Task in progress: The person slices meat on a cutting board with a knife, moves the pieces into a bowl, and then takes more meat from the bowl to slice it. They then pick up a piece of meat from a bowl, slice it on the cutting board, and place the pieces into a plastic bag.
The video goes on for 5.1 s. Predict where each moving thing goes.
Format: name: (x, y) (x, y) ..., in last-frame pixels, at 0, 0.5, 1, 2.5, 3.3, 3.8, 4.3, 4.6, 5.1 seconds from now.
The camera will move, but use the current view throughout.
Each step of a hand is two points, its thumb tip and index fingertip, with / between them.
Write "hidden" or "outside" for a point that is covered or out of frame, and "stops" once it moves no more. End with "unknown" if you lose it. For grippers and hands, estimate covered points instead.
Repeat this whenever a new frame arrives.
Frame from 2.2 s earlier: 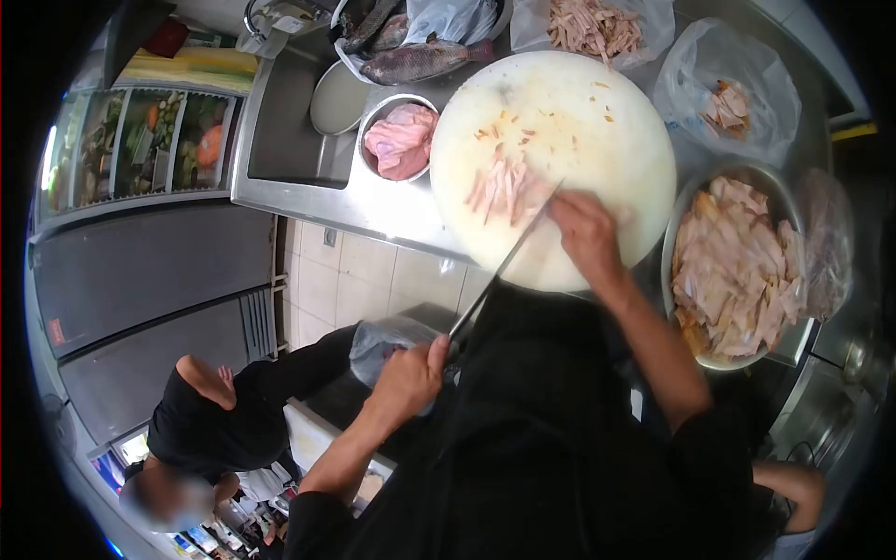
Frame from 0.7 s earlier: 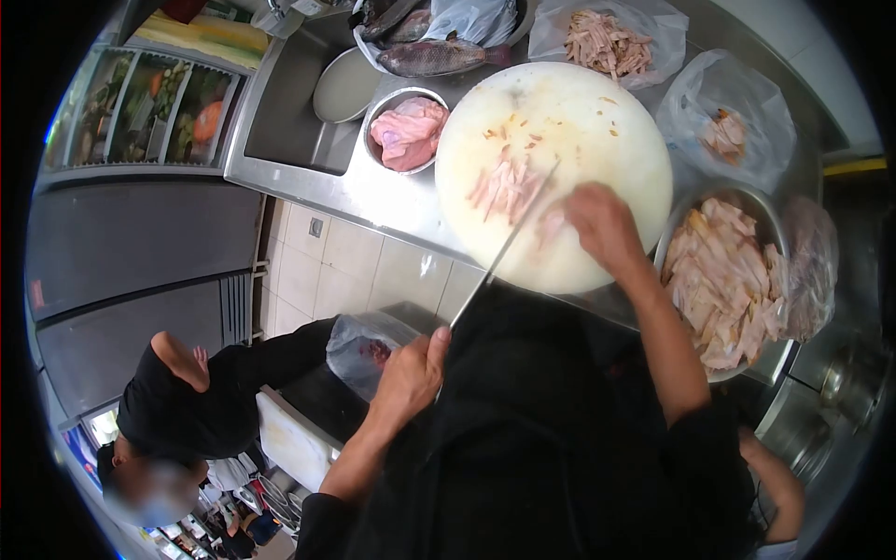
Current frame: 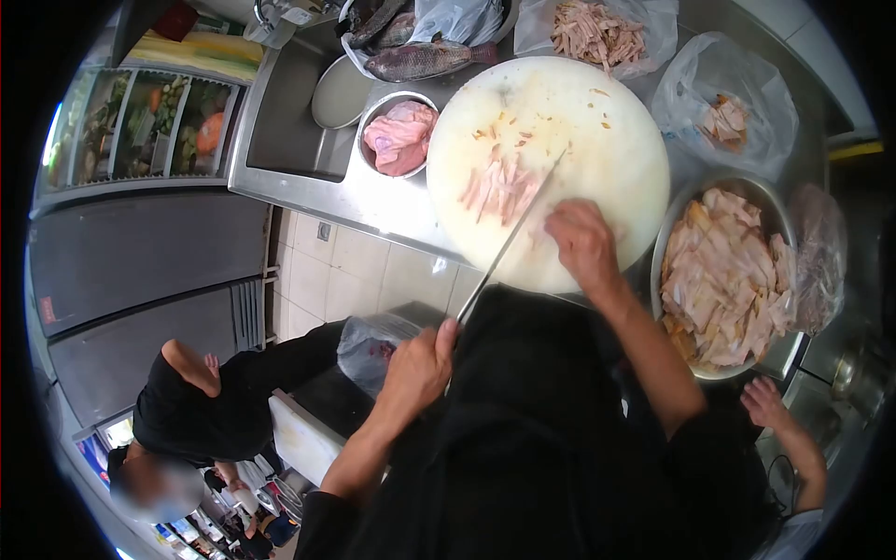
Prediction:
yellow-handled knife: (498, 256) (503, 256) (508, 268) (502, 281) (509, 260) (469, 246) (464, 277) (450, 275) (398, 249)
left hand: (450, 319)/(440, 348) (459, 315)/(448, 344) (464, 322)/(450, 348) (456, 340)/(442, 364) (457, 318)/(447, 350) (436, 316)/(412, 335) (441, 325)/(410, 331) (419, 315)/(406, 331) (371, 273)/(373, 313)
right hand: (554, 225)/(552, 220) (554, 226)/(552, 221) (558, 225)/(556, 220) (558, 228)/(556, 220) (556, 222)/(556, 216) (559, 196)/(548, 179) (544, 210)/(537, 202) (584, 170)/(586, 150) (489, 177)/(539, 161)

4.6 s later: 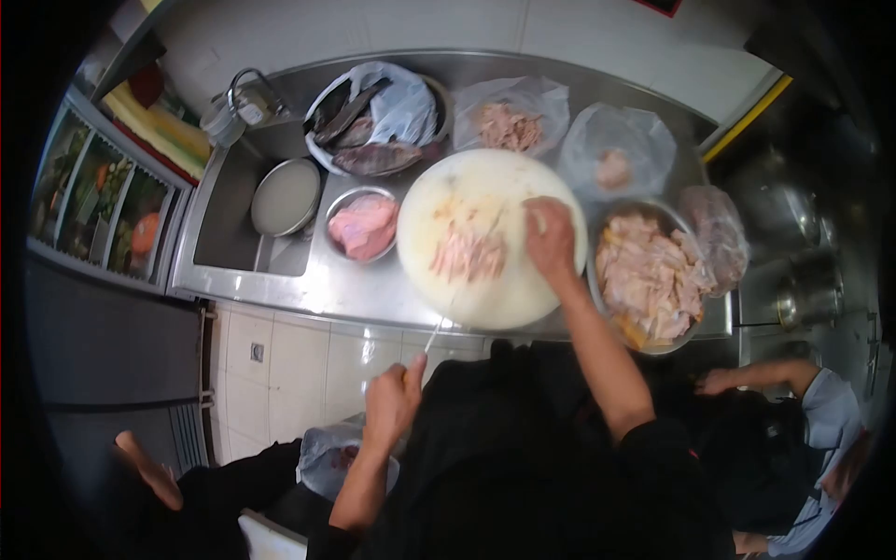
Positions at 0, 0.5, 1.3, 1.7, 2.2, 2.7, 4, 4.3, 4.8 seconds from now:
yellow-handled knife: (441, 322) (387, 312) (447, 299) (491, 176) (487, 132) (463, 168) (461, 251) (460, 257) (459, 296)
bunch of pale pink meat strips: (469, 255) (460, 250) (489, 211) (514, 86) (502, 109) hidden hidden hidden hidden
left hand: (423, 360)/(406, 388) (364, 338)/(369, 378) (429, 313)/(422, 357) (481, 176)/(480, 213) (479, 139)/(483, 161) (442, 181)/(442, 207) (441, 279)/(444, 316) (442, 292)/(437, 326) (439, 337)/(433, 366)
right hand: (528, 218)/(527, 204) (451, 246)/(487, 227) (475, 224)/(494, 203) (506, 119)/(521, 103) (501, 102)/(503, 99) (513, 117)/(508, 113) (509, 111)/(509, 102) (653, 183)/(658, 174) (663, 262)/(670, 252)

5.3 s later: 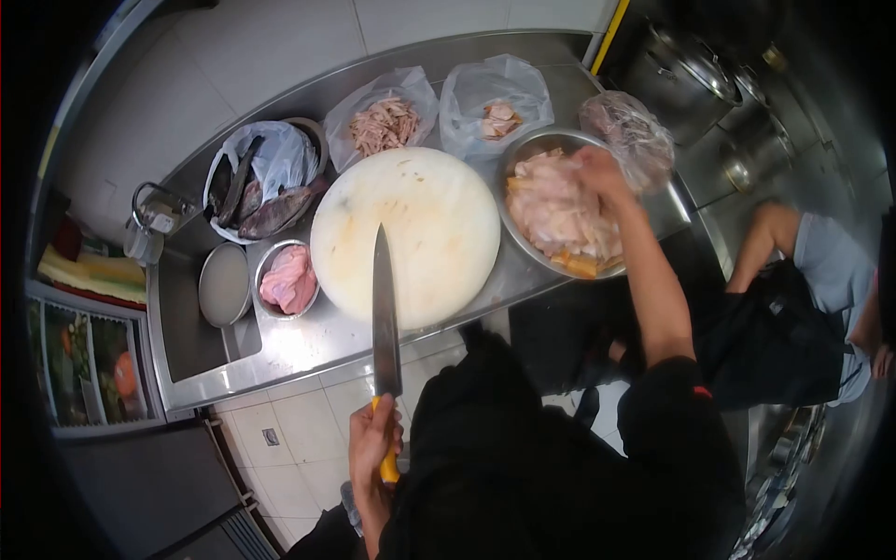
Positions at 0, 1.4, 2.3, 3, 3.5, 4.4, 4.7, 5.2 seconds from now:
yellow-handled knife: (386, 347) (380, 349) (410, 354) (399, 327) (418, 350) (412, 317) (425, 334) (417, 312)
brown-skinned meat piece: (581, 168) (442, 254) (418, 286) (420, 279) (419, 283) (428, 279) stops
left hand: (387, 394)/(397, 418) (378, 389)/(403, 424) (403, 424)/(411, 453) (397, 383)/(408, 413) (421, 408)/(427, 437) (410, 366)/(416, 396) (426, 392)/(432, 423) (411, 364)/(418, 395)
right hand: (565, 177)/(574, 163) (449, 271)/(431, 233) (424, 296)/(418, 283) (428, 294)/(420, 281) (427, 294)/(419, 283) (437, 284)/(427, 266) (438, 278)/(428, 258) (439, 277)/(430, 258)

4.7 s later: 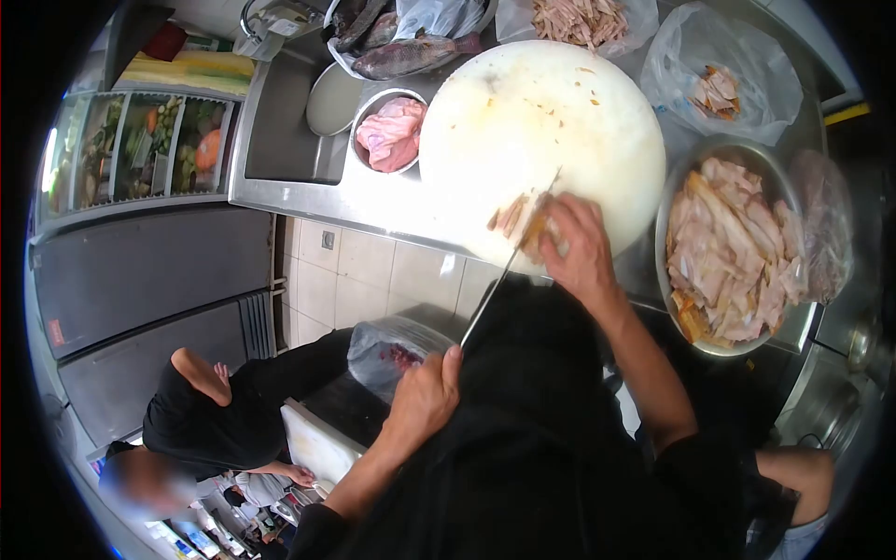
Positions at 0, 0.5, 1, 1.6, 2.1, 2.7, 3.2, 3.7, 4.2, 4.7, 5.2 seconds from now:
yellow-handled knife: (497, 286) (504, 255) (492, 298) (502, 282) (506, 260) (508, 284) (517, 277) (523, 256) (510, 294) (514, 264) (514, 290)
brown-skinned meat piece: (539, 230) (538, 230) (541, 235) (543, 239) (543, 241) (541, 244) (549, 243) stops
left hand: (456, 350)/(445, 374) (462, 310)/(451, 337) (450, 360)/(434, 385) (456, 349)/(442, 371) (464, 319)/(454, 342) (472, 352)/(453, 367) (468, 343)/(454, 368) (483, 308)/(470, 331) (457, 366)/(444, 390) (471, 322)/(458, 351) (469, 348)/(454, 373)
right hand: (549, 234)/(552, 205) (550, 234)/(553, 207) (549, 235)/(551, 207) (558, 234)/(559, 211) (562, 233)/(564, 213) (559, 234)/(562, 213) (563, 237)/(567, 217) (565, 232)/(567, 218) stops

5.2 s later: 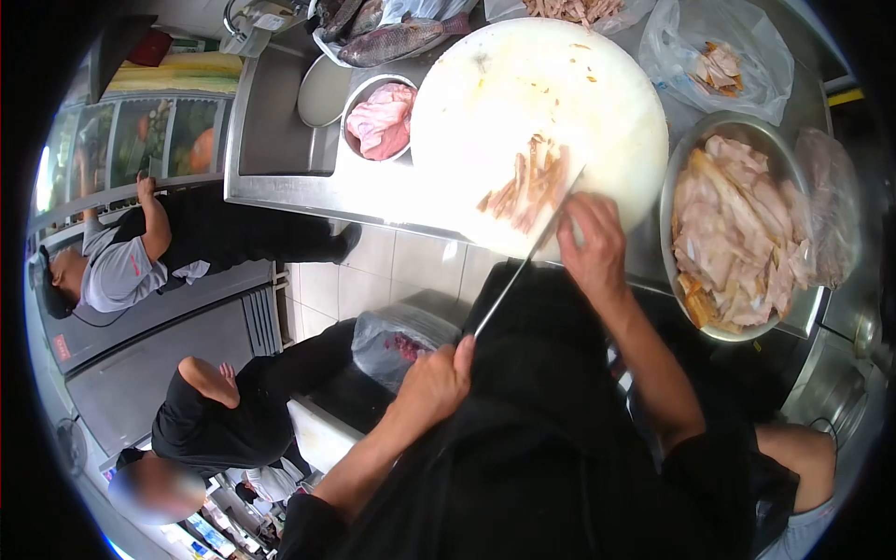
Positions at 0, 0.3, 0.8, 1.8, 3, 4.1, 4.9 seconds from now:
yellow-handled knife: (514, 277) (521, 236) (422, 260) (454, 253) (482, 67) (433, 248) (457, 227)
bunch of brown-edged meat strips: (525, 189) (525, 189) (518, 180) (479, 156) outside hidden hidden
left hand: (469, 339)/(455, 365) (477, 288)/(467, 318) (386, 299)/(398, 349) (421, 268)/(418, 317) (430, 84)/(444, 122) (395, 284)/(399, 323) (429, 267)/(432, 311)
right hand: (571, 218)/(570, 204) (555, 236)/(566, 206) (561, 163)/(574, 129) (510, 146)/(508, 124) outside (708, 260)/(722, 241) (822, 228)/(821, 219)

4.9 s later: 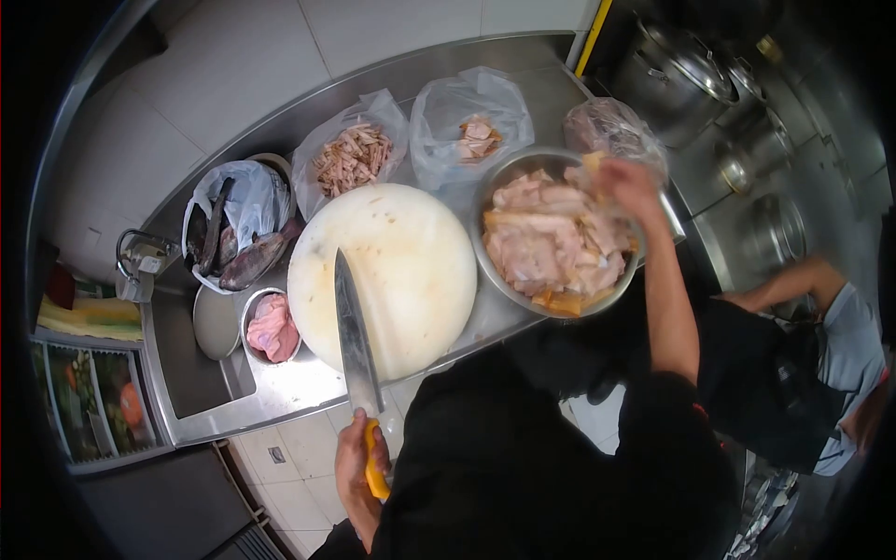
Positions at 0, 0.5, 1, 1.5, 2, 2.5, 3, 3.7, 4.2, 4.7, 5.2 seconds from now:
yellow-handled knife: (358, 371) (382, 341) (386, 345) (375, 353) (366, 382) (366, 383) (390, 365) (388, 373) (386, 373) (389, 352) (363, 345)
square meat chunk with white fat: (595, 171) (588, 179) (592, 159) (527, 158) (405, 285) (393, 305) (392, 333) (393, 336) (389, 341) (390, 341) (405, 343)
left hand: (356, 407)/(378, 438) (379, 385)/(397, 420) (388, 389)/(405, 422) (382, 395)/(398, 425) (377, 423)/(395, 455) (368, 426)/(394, 458) (386, 425)/(398, 452) (385, 428)/(395, 453) (387, 435)/(398, 458) (382, 393)/(394, 421) (357, 400)/(378, 429)
right hand: (594, 172)/(591, 167) (589, 201)/(587, 171) (601, 170)/(598, 160) (544, 162)/(534, 154) (449, 284)/(431, 239) (418, 320)/(395, 282) (418, 355)/(407, 311) (415, 357)/(403, 313) (334, 310)/(320, 289) (411, 354)/(396, 329) (425, 352)/(418, 321)

